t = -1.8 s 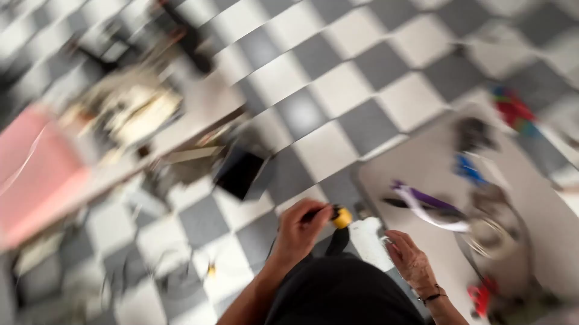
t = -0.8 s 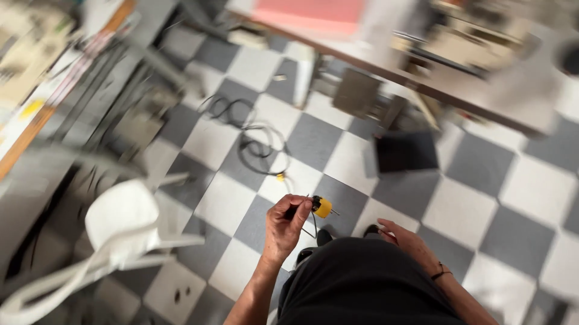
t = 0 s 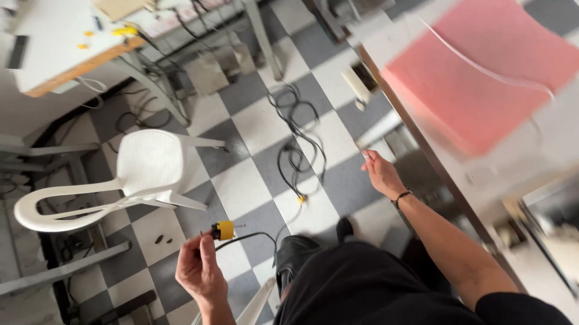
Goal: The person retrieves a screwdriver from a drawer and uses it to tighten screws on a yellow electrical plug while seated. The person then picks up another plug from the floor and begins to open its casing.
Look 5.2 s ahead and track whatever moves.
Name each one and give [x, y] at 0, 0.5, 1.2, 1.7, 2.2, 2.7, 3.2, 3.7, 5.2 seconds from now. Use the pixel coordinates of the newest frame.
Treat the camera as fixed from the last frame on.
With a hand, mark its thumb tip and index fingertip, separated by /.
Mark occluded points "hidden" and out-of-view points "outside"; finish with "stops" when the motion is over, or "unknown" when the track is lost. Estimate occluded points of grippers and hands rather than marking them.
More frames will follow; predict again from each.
yellow electrical plug with black cord: [224, 230] [188, 114] [235, 48] [228, 75] [220, 82] [239, 83] [253, 82] [279, 83] [241, 106]
small red-handled screwdriver: [367, 160] [364, 137] [361, 109] [345, 105] [344, 103] [344, 104] [344, 106] [344, 108] [341, 138]
cream drawer with metal tools and a yellow tool: [360, 81] [360, 81] [363, 77] [353, 82] [352, 77] [351, 77] [351, 77] [352, 74] [374, 66]
left hand: [204, 240]/[207, 238] [172, 114]/[176, 115] [226, 44]/[230, 51] [214, 71]/[217, 72] [207, 76]/[208, 79] [226, 78]/[227, 81] [240, 76]/[240, 80] [267, 79]/[268, 79] [231, 107]/[232, 108]
right hand: [368, 159]/[364, 152] [367, 111]/[367, 111] [362, 83]/[365, 83] [336, 99]/[341, 99] [337, 94]/[342, 97] [344, 88]/[353, 84] [360, 90]/[359, 100] [337, 105]/[339, 116] [334, 120]/[333, 124]

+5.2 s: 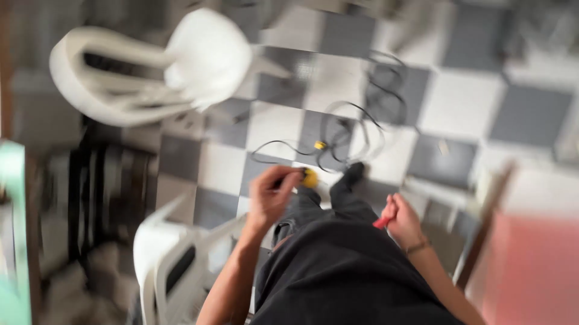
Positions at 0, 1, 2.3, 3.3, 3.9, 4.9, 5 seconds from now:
yellow electrical plug with black cord: [308, 178] [153, 287] outside [138, 313] [167, 245] [159, 85] [147, 75]
small red-handled screwdriver: [384, 219] [169, 266] [152, 302] hidden hidden [176, 59] [160, 52]
left hand: [298, 173]/[299, 170] [129, 305]/[138, 298] outside outside/[129, 313] [166, 251]/[163, 255] [149, 69]/[155, 64] [140, 61]/[146, 58]
right hand: [394, 195]/[390, 200] [172, 284]/[159, 263] [162, 311]/[169, 307] [134, 299]/[119, 309] [177, 240]/[186, 238] [161, 67]/[143, 37] [148, 57]/[131, 28]

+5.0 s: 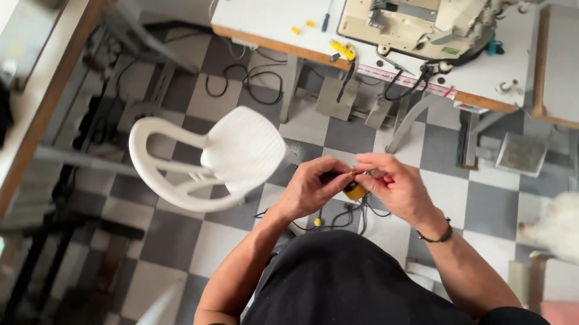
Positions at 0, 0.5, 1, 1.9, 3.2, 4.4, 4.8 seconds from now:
yellow electrical plug with black cord: [355, 190] [328, 176] [403, 171] [490, 167] [323, 96] [244, 60] [226, 79]
small red-handled screwdriver: [382, 177] [340, 177] hidden hidden hidden [259, 57] [249, 85]
left hand: [351, 180]/[352, 177] [330, 168]/[329, 162] [410, 160]/[411, 160] [516, 160]/[511, 165] [323, 87]/[326, 89] [237, 57]/[238, 56] [221, 74]/[222, 75]
right hand: [356, 177]/[356, 157] [334, 164]/[336, 168] [416, 181]/[417, 175] [505, 173]/[516, 172] [325, 99]/[322, 110] [259, 48]/[260, 58] [258, 63]/[251, 69]

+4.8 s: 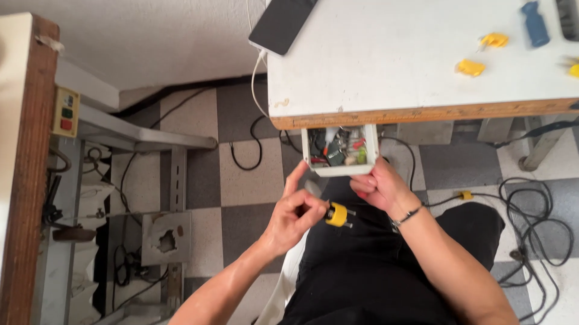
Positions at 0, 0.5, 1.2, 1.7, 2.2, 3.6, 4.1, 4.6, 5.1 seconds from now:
yellow electrical plug with black cord: [337, 215] [335, 263] [333, 288] [329, 290] [328, 291] [331, 175] [358, 195] [464, 258] [480, 253]
small red-handled screwdriver: [364, 192] [371, 233] [373, 255] [372, 264] [371, 265] [348, 164] [394, 195] [511, 270] [506, 266]
white drawer with colorful sewing supplies: [339, 149] [344, 173] [346, 181] [346, 184] [344, 185] [335, 133] [328, 128] stops
left hand: [322, 208]/[324, 208] [323, 261]/[324, 265] [320, 282]/[317, 288] [316, 286]/[314, 291] [314, 288]/[312, 292] [315, 167]/[320, 173] [347, 188]/[347, 186] [467, 247]/[468, 244] [490, 254]/[486, 249]
right hand: [366, 146]/[354, 159] [367, 193]/[359, 209] [365, 216]/[358, 225] [364, 230]/[365, 239] [363, 233]/[366, 244] [370, 117]/[348, 134] [398, 168]/[390, 157] [463, 235]/[469, 225] [487, 247]/[490, 254]

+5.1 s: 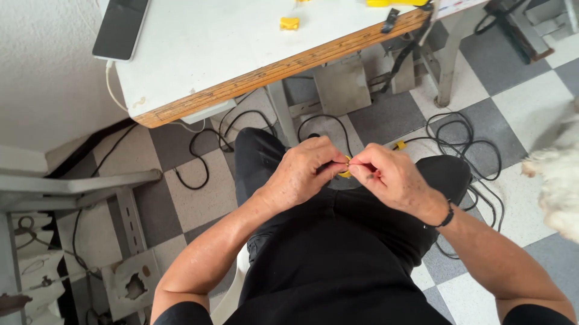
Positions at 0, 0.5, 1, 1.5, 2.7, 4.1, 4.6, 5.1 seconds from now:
yellow electrical plug with black cord: [346, 171] [351, 171] [343, 185] [339, 184] [341, 168] [325, 152] [324, 149] [320, 147]
small red-handled screwdriver: [372, 174] [388, 170] [360, 181] [374, 172] [370, 171] [363, 163] [362, 167] [357, 171]
left hand: [347, 167]/[344, 164] [352, 179]/[348, 181] [335, 183]/[339, 182] [321, 184]/[323, 181] [320, 170]/[322, 177] [301, 145]/[308, 145] [302, 137]/[307, 134] [302, 137]/[309, 133]
right hand: [353, 164]/[358, 169] [366, 172]/[365, 190] [354, 168]/[329, 201] [341, 197]/[333, 164] [330, 175]/[338, 145] [323, 168]/[330, 130] [318, 168]/[335, 127] [315, 171]/[335, 130]

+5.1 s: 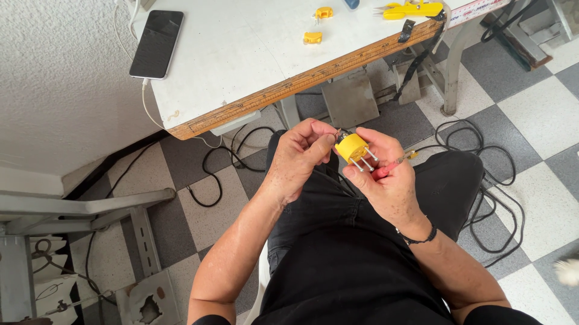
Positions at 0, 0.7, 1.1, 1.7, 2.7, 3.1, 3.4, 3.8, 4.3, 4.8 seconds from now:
yellow electrical plug with black cord: [351, 147] [351, 146] [360, 148] [373, 160] [378, 170] [381, 171] [381, 168] [379, 163] [386, 164] [372, 163]
small red-handled screwdriver: [389, 168] [387, 168] [394, 166] [411, 166] [413, 155] [417, 156] [421, 155] [419, 154] [419, 162] [404, 151]
left hand: [333, 138]/[339, 134] [333, 137]/[339, 133] [337, 143]/[343, 137] [356, 162]/[362, 161] [358, 186]/[359, 172] [364, 187]/[365, 178] [355, 181]/[361, 171] [354, 176]/[358, 165] [353, 179]/[362, 168] [364, 190]/[357, 176]
right hand: [347, 171]/[364, 130] [345, 172]/[362, 129] [362, 163]/[365, 131] [378, 171]/[377, 142] [385, 178]/[378, 154] [388, 180]/[384, 155] [385, 180]/[384, 154] [384, 178]/[379, 149] [396, 175]/[382, 148] [387, 160]/[365, 141]

